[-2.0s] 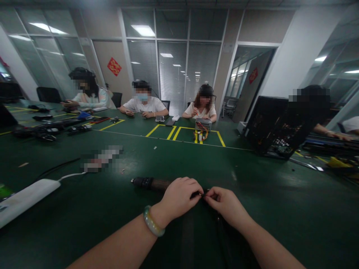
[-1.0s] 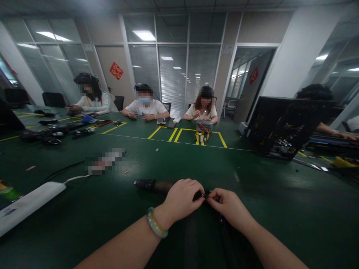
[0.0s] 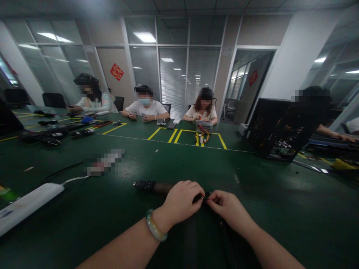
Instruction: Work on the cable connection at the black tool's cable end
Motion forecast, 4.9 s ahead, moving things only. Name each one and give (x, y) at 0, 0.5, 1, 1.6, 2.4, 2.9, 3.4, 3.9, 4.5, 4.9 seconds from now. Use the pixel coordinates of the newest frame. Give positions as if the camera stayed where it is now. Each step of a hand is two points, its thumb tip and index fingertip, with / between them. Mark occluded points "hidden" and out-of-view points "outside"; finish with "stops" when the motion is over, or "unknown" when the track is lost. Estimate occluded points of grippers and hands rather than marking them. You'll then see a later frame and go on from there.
black corded electric screwdriver: (172, 190) (172, 190) (172, 190) (172, 190) (172, 190) (172, 190) (172, 192) (171, 204) (171, 252) (168, 250)
left hand: (201, 200)/(203, 197) (200, 200)/(203, 198) (200, 200)/(203, 198) (202, 200)/(204, 199) (202, 200)/(204, 196) (202, 200)/(204, 198) (203, 202)/(205, 199) (208, 220)/(209, 214) outside outside/(222, 267)
right hand: (209, 201)/(208, 204) (209, 201)/(208, 204) (209, 201)/(208, 204) (209, 201)/(208, 204) (209, 201)/(208, 204) (209, 202)/(208, 204) (209, 203)/(208, 204) (214, 218)/(213, 218) outside (228, 267)/(230, 265)

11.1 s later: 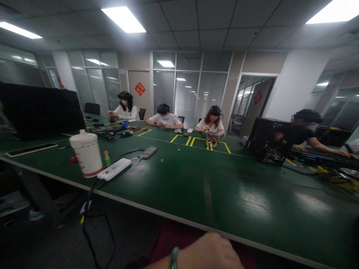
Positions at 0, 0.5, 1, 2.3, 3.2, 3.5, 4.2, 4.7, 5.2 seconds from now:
black corded electric screwdriver: hidden hidden (217, 189) (194, 182) (196, 186) stops

